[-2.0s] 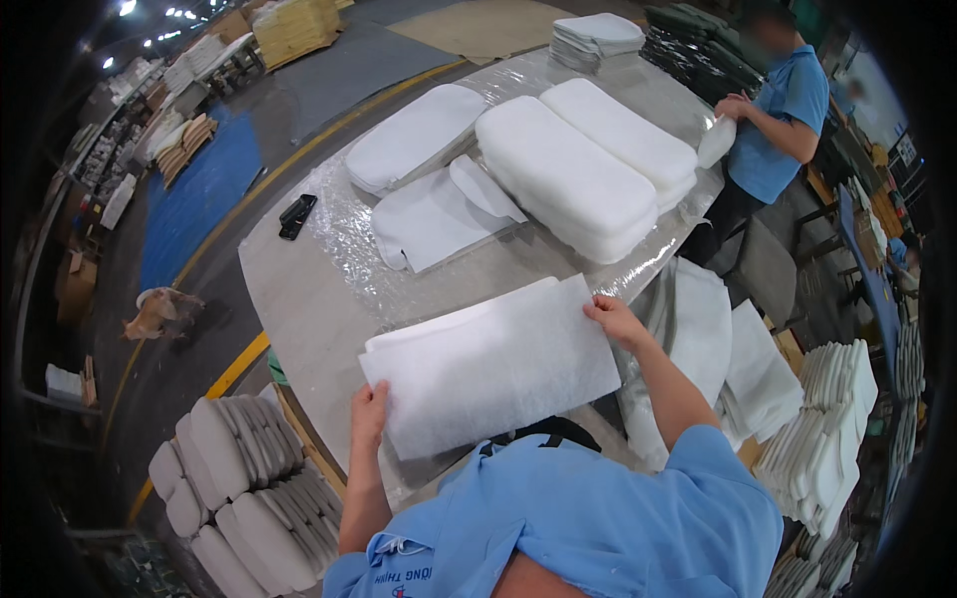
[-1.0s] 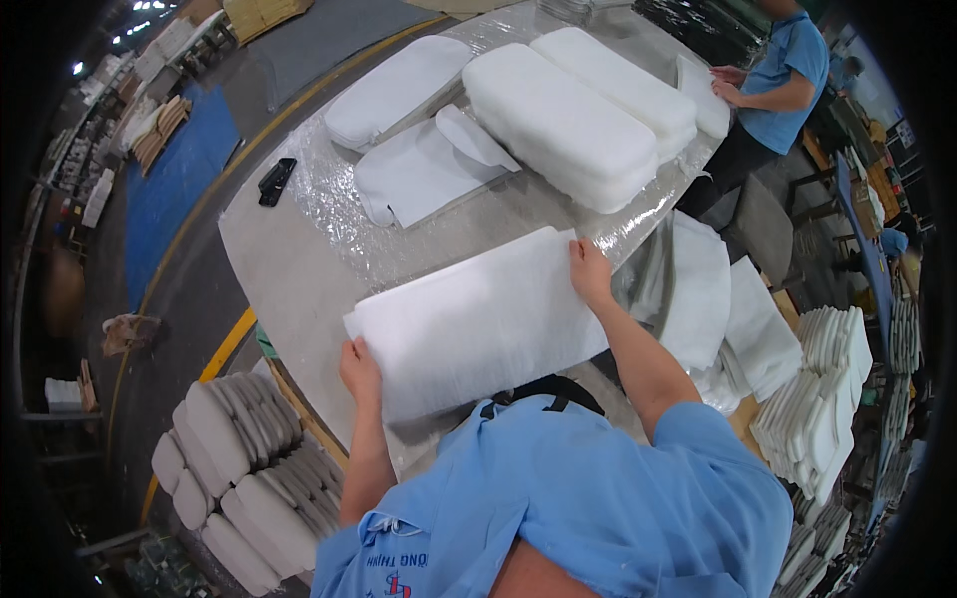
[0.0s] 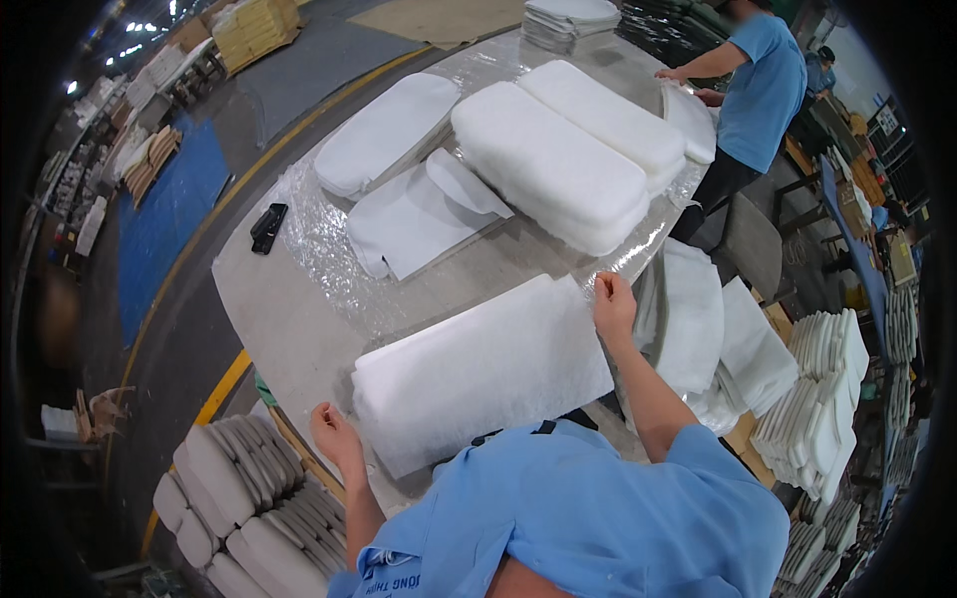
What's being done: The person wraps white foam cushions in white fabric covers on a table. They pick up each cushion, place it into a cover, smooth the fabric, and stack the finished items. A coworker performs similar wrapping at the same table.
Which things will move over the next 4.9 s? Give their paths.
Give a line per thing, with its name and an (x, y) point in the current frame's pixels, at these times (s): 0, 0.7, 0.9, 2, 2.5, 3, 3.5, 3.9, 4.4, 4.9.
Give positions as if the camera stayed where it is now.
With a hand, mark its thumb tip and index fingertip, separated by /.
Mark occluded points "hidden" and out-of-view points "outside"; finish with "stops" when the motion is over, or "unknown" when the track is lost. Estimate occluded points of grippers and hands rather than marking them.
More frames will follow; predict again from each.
left hand: (339, 403)/(333, 400) (366, 372)/(382, 381) (355, 374)/(377, 376) (352, 388)/(358, 393) (358, 405)/(373, 405) (352, 399)/(360, 408) (355, 434)/(369, 426) (356, 419)/(371, 419) (371, 404)/(357, 401) (359, 387)/(334, 387)
right hand: (589, 284)/(591, 279) (544, 288)/(552, 299) (550, 283)/(547, 296) (560, 284)/(563, 292) (575, 302)/(572, 311) (575, 297)/(578, 306) (593, 324)/(584, 337) (586, 314)/(584, 323) (573, 294)/(572, 301) (562, 281)/(570, 263)

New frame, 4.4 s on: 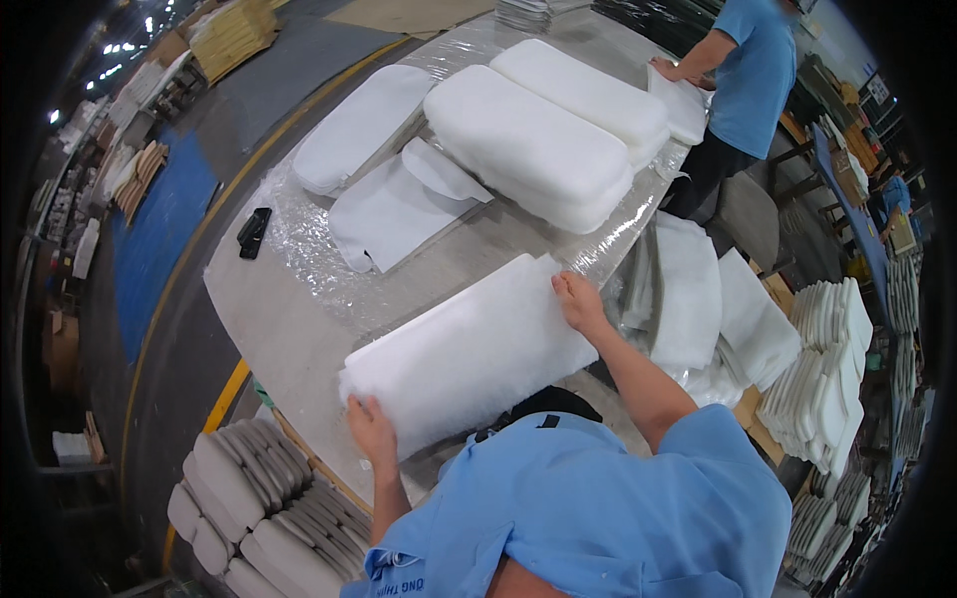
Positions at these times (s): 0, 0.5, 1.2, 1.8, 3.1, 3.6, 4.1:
thin white batting sheet: (468, 356) (469, 359) (473, 365) (469, 359) (433, 325) (435, 305) (428, 311)
white rounded foam cushion: (462, 345) (463, 350) (461, 354) (457, 349) (424, 299) (459, 370) (463, 370)
left hand: (365, 398)/(352, 395) (351, 382)/(329, 384) (354, 390)/(361, 395) (352, 405)/(366, 412) (287, 334)/(309, 329) (355, 413)/(380, 426) (386, 347)/(375, 334)
right hand: (560, 274)/(561, 281) (547, 262)/(554, 243) (558, 288)/(570, 290) (565, 287)/(571, 294) (533, 210)/(521, 233) (560, 292)/(562, 321) (473, 292)/(469, 276)

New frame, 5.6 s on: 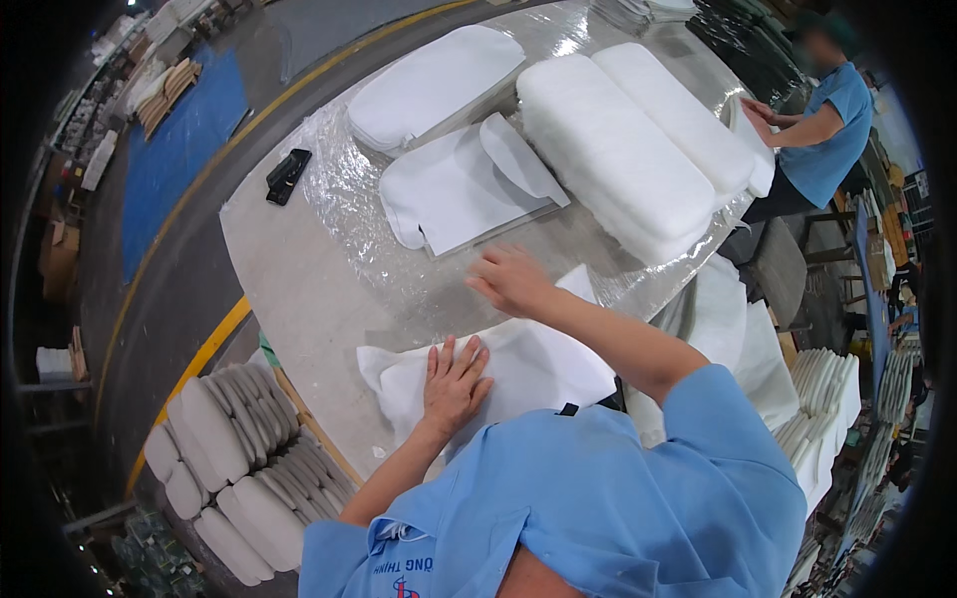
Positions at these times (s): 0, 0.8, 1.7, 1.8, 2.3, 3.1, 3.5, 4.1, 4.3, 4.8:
thin white batting sheet: (486, 338) (469, 350) (474, 345) (473, 344) (476, 344) (479, 345) (476, 342) (476, 344) (453, 354) (500, 332)
white rounded foam cushion: (516, 374) (509, 382) (516, 384) (519, 383) (520, 387) (529, 387) (472, 379) (486, 389) stops
left hand: (490, 380)/(485, 351) (518, 316)/(513, 305) (551, 345)/(563, 316) (550, 347)/(565, 320) (537, 355)/(548, 339) (530, 367)/(546, 341) (514, 393)/(529, 378) (447, 367)/(415, 327) (447, 372)/(421, 333) (442, 389)/(432, 369)
right hand: (475, 291)/(475, 280) (511, 289)/(512, 269) (594, 277)/(591, 267) (582, 251)/(582, 239) (557, 355)/(568, 315) (555, 348)/(560, 308) (502, 313)/(495, 272) (444, 334)/(434, 282) (450, 363)/(440, 314) (416, 353)/(399, 311)

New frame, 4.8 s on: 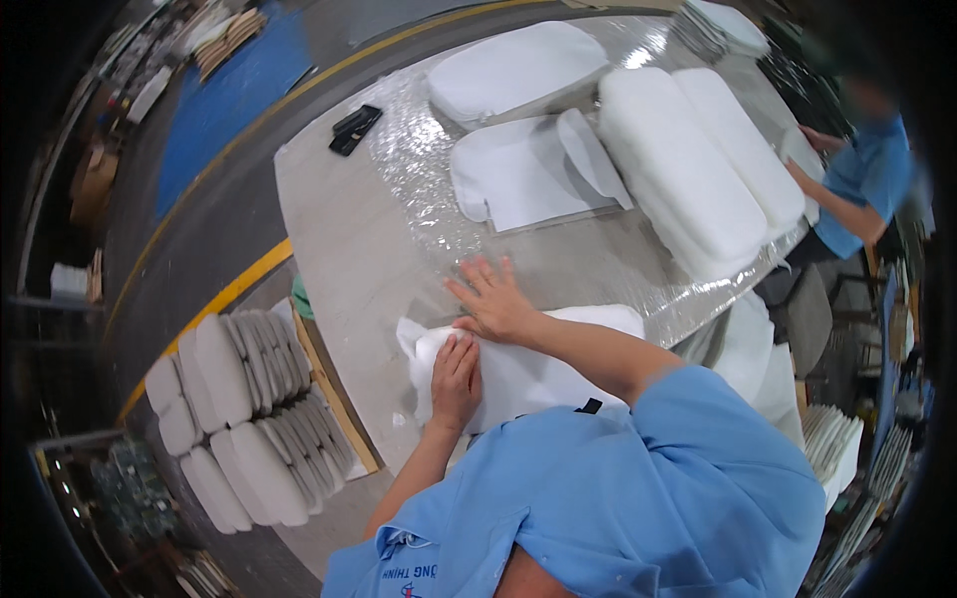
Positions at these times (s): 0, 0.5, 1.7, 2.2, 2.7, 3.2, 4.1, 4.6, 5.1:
thin white batting sheet: (546, 318) (427, 322) (434, 377) (445, 397) (443, 377) (517, 322) (562, 322) (559, 321) (547, 323)
white rounded foam cushion: (523, 374) (516, 371) (518, 376) (517, 382) (508, 380) (527, 353) (542, 369) (546, 370) (535, 371)
left hand: (479, 363)/(473, 341) (477, 376)/(420, 358) (456, 405)/(422, 399) (457, 402)/(428, 398) (457, 400)/(428, 396) (401, 378)/(382, 357) (486, 363)/(475, 327) (546, 354)/(544, 315) (527, 359)/(526, 319)
right hand: (460, 322)/(451, 278) (431, 307)/(425, 259) (429, 363)/(401, 316) (429, 385)/(395, 352) (388, 374)/(361, 345) (447, 411)/(430, 392) (524, 392)/(508, 350) (581, 363)/(589, 320) (554, 397)/(544, 355)

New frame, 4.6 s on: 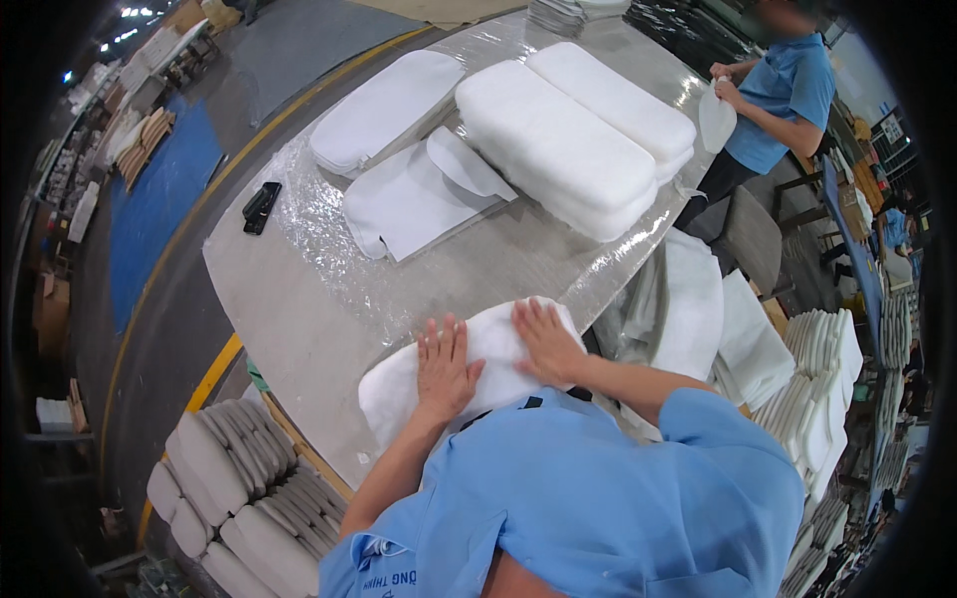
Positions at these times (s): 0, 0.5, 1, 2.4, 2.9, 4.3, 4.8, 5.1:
thin white batting sheet: (478, 324) (466, 330) (455, 339) (464, 335) (451, 341) (441, 341) (434, 345) (442, 344)
white rounded foam cushion: (481, 374) (470, 377) (472, 379) (480, 375) (463, 380) (469, 382) (450, 375) (455, 375)
left hand: (476, 358)/(461, 323) (460, 369)/(445, 332) (444, 401)/(440, 369) (459, 383)/(458, 372) (431, 417)/(428, 411) (404, 432)/(396, 426) (378, 390)/(357, 372) (422, 415)/(408, 391)
right hand: (514, 357)/(508, 314) (498, 396)/(475, 360) (493, 349)/(478, 311) (549, 338)/(545, 330) (498, 383)/(489, 372) (414, 431)/(396, 415) (483, 399)/(466, 403) (486, 395)/(470, 390)

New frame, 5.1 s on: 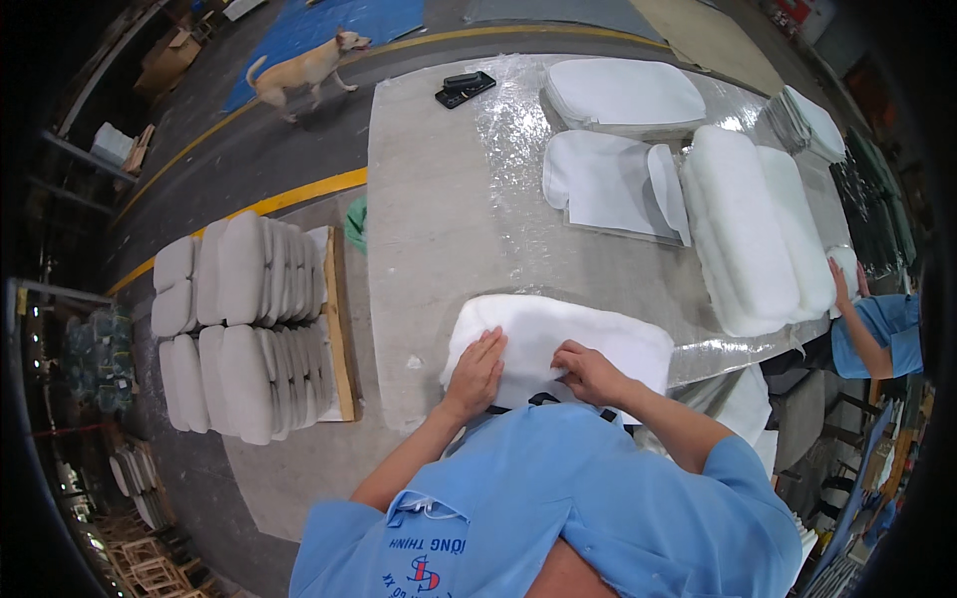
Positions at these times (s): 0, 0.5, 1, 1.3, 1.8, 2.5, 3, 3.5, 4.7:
thin white batting sheet: (561, 315) (562, 314) (563, 311) (555, 312) (549, 311) (575, 317) (612, 322) (642, 331) (695, 248)
white rounded foam cushion: (553, 348) (556, 348) (552, 366) (553, 342) (550, 342) (562, 358) (578, 362) (578, 367) (648, 306)
small wad of white batting scraps: hidden hidden hidden hidden hidden hidden (634, 443) hidden (720, 312)
left hand: (499, 361)/(503, 333) (501, 353)/(499, 326) (452, 324)/(459, 296) (481, 329)/(481, 297) (443, 387)/(446, 373) (531, 382)/(526, 341) (597, 309)/(599, 289) (622, 349)/(635, 302) (664, 286)/(661, 223)
right hand: (565, 383)/(555, 370) (550, 391)/(542, 371) (494, 327)/(484, 318) (526, 377)/(518, 372) (481, 358)/(467, 351) (619, 400)/(624, 372) (625, 450)/(630, 447) (647, 358)/(662, 335) (698, 300)/(697, 273)

